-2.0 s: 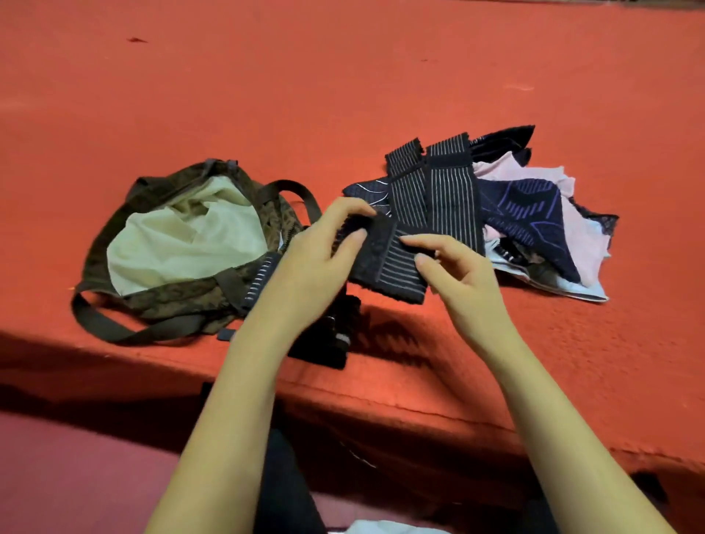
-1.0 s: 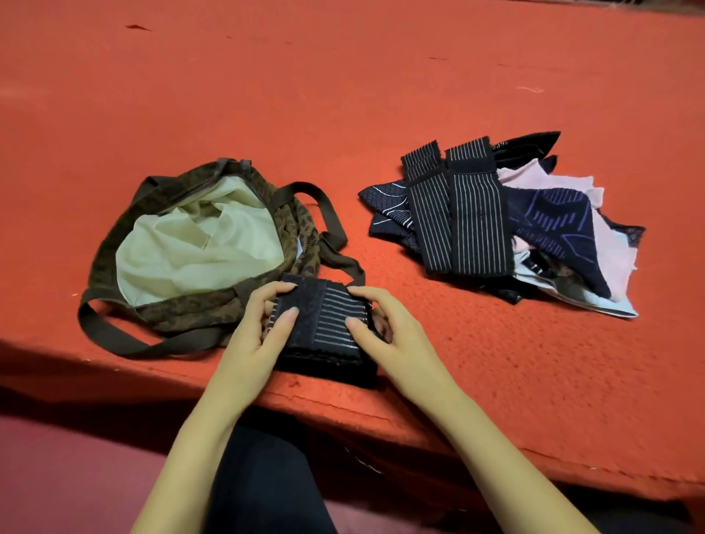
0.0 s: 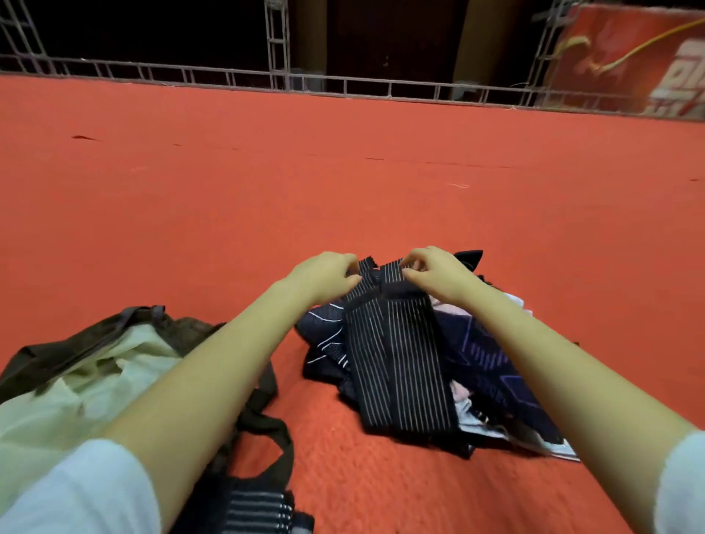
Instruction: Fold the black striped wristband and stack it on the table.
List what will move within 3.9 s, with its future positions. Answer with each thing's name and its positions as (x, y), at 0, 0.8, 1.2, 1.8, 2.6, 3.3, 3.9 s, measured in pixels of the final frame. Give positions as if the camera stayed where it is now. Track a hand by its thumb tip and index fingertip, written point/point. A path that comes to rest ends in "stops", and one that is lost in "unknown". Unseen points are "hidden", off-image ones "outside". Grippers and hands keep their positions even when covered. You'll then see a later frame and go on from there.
left hand: (360, 275)/(353, 272) (398, 258)/(394, 251) (400, 257)/(398, 245) (407, 254)/(403, 251) (397, 263)/(398, 265) (388, 240)/(389, 240) (394, 283)/(393, 267)
right hand: (406, 269)/(404, 269) (415, 256)/(410, 245) (415, 242)/(421, 248) (421, 263)/(420, 247) (425, 253)/(413, 254) (408, 236)/(401, 248) (420, 305)/(400, 282)

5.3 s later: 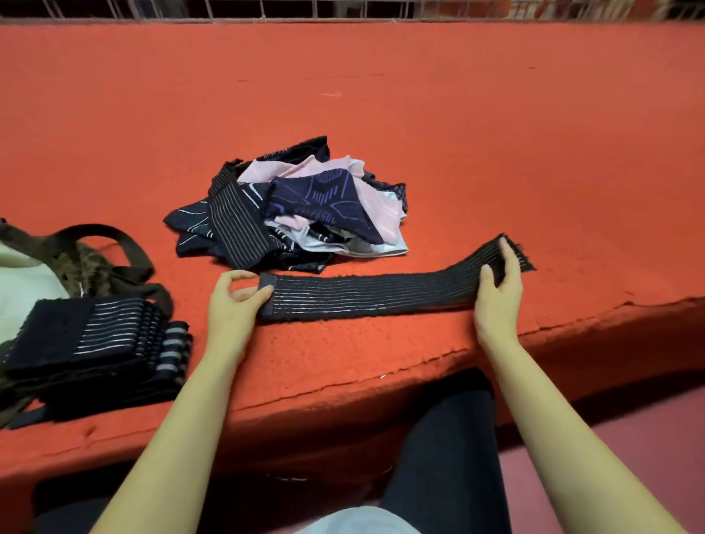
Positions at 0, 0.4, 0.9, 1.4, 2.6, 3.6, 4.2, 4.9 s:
black striped wristband: (386, 294) (313, 298) (328, 297) (313, 297) (270, 300) (172, 261) (39, 330) (59, 338)
left hand: (270, 290)/(256, 275) (263, 291)/(255, 278) (269, 281)/(257, 278) (265, 292)/(254, 277) (249, 291)/(244, 302) (140, 242)/(149, 234) (24, 313)/(25, 300) (47, 338)/(47, 317)
right hand: (487, 269)/(500, 239) (314, 284)/(302, 224) (266, 320)/(269, 282) (312, 291)/(307, 275) (286, 293)/(296, 267) (207, 255)/(194, 252) (98, 313)/(76, 311) (118, 328)/(101, 322)

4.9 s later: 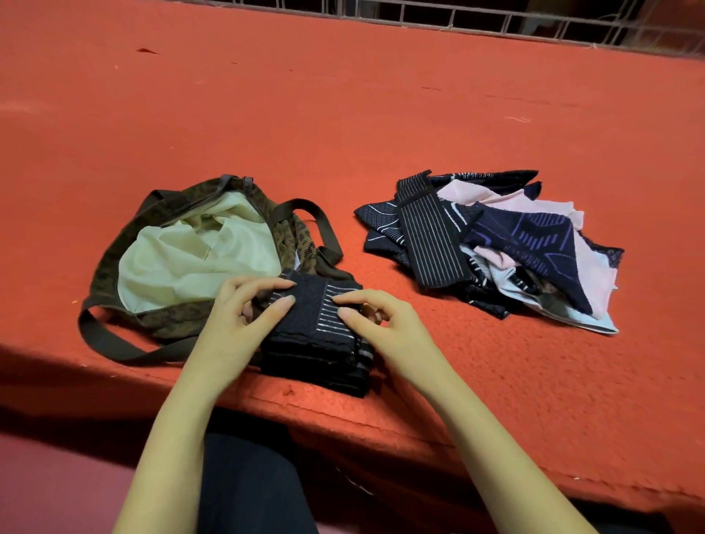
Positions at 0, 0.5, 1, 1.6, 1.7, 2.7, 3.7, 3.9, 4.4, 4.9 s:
black striped wristband: (312, 308) (333, 295) stops
black striped wristband: (428, 233) (428, 233) (428, 233) (430, 230) (433, 222) (482, 176) (578, 372) (579, 373) (497, 345) (507, 345)
left hand: (291, 300)/(299, 283) (365, 183)/(362, 185) (393, 156)/(391, 159) (407, 167)/(407, 170) (408, 154)/(408, 154) (431, 163)/(443, 133) (441, 324)/(439, 309) (436, 319)/(437, 311) (426, 317)/(421, 298) (435, 311)/(428, 300)
right hand: (341, 312)/(331, 302) (420, 186)/(413, 189) (433, 159)/(430, 162) (429, 161)/(424, 150) (425, 153)/(422, 141) (461, 176)/(470, 154) (687, 381)/outside (703, 386)/outside (490, 328)/(504, 274) (446, 350)/(433, 314)

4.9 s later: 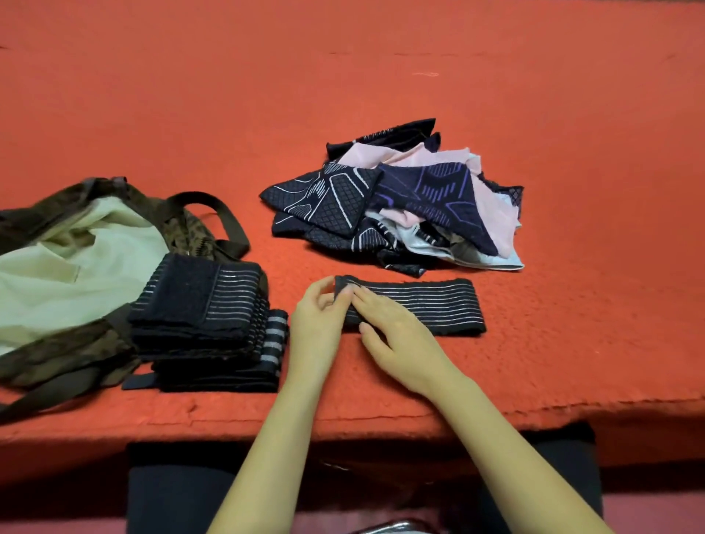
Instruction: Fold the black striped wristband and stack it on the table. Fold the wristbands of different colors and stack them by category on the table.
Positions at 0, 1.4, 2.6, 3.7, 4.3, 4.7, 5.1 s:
black striped wristband: (413, 305) (369, 302) (243, 264) (206, 306) (199, 308) (188, 292) (188, 292)
left hand: (347, 285)/(341, 276) (354, 289)/(338, 283) (211, 229)/(224, 232) (162, 295)/(182, 271) (152, 305)/(172, 277) (270, 243)/(269, 231) (422, 207)/(411, 203)
right hand: (359, 323)/(346, 289) (385, 293)/(392, 271) (264, 254)/(253, 249) (230, 308)/(222, 287) (217, 311)/(211, 285) (330, 253)/(321, 237) (442, 182)/(431, 174)

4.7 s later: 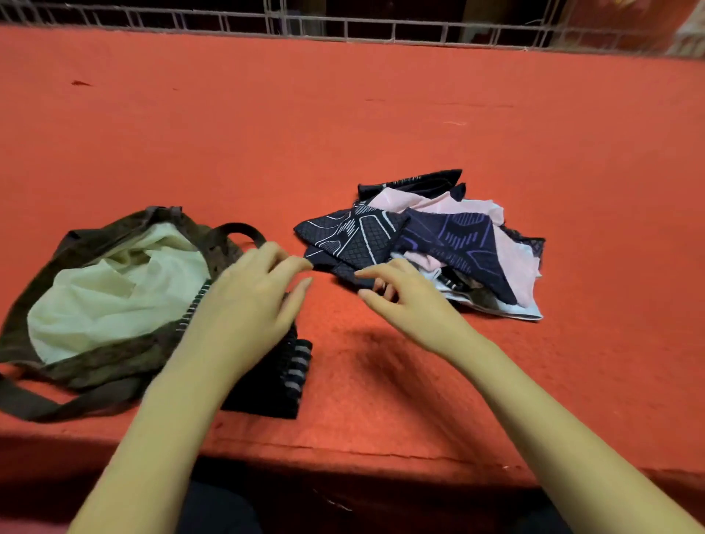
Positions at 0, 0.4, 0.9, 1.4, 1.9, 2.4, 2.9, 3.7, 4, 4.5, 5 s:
navy and purple patterned support sleeve: (457, 242) (457, 242) (455, 244) (460, 246) (457, 273) (413, 341) (413, 341) (411, 345) (410, 337) (408, 327) (406, 330)
left hand: (309, 280)/(307, 268) (447, 253)/(436, 248) (441, 244)/(423, 239) (440, 246)/(429, 231) (427, 265)/(417, 212) (390, 357)/(392, 339) (395, 421)/(395, 396) (379, 398)/(387, 390) (392, 337)/(377, 342) (398, 347)/(398, 325) (391, 352)/(396, 330)
right hand: (359, 291)/(352, 275) (467, 230)/(457, 222) (456, 221)/(454, 212) (470, 213)/(457, 201) (483, 251)/(471, 220) (423, 356)/(427, 321) (422, 439)/(419, 414) (451, 399)/(437, 396) (429, 350)/(440, 352) (419, 329)/(432, 324) (426, 353)/(416, 329)

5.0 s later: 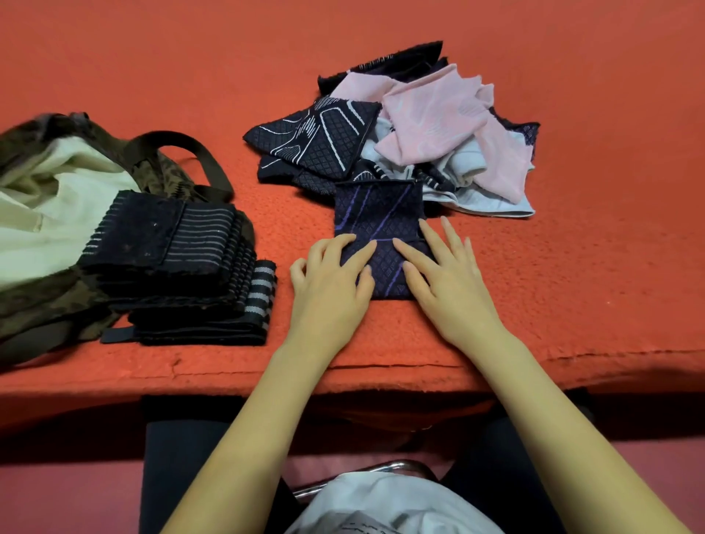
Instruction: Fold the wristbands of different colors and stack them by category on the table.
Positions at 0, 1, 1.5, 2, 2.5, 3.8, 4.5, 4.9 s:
navy and purple patterned support sleeve: (381, 240) (384, 235) (376, 243) (371, 240) (370, 242) (609, 209) (624, 209) (624, 209)
pale pink support sleeve: (432, 116) (432, 116) (432, 116) (432, 116) (432, 116) (432, 116) (454, 106) (434, 116)
left hand: (366, 267)/(371, 243) (360, 265)/(371, 244) (361, 254)/(317, 207) (349, 237)/(339, 225) (352, 242)/(338, 228) (589, 213)/(571, 202) (426, 101)/(420, 79) (411, 125)/(382, 117)
right hand: (406, 264)/(394, 240) (415, 284)/(400, 254) (399, 227)/(416, 198) (400, 235)/(400, 213) (397, 235)/(386, 213) (641, 208)/(649, 194) (493, 96)/(492, 83) (462, 119)/(479, 102)

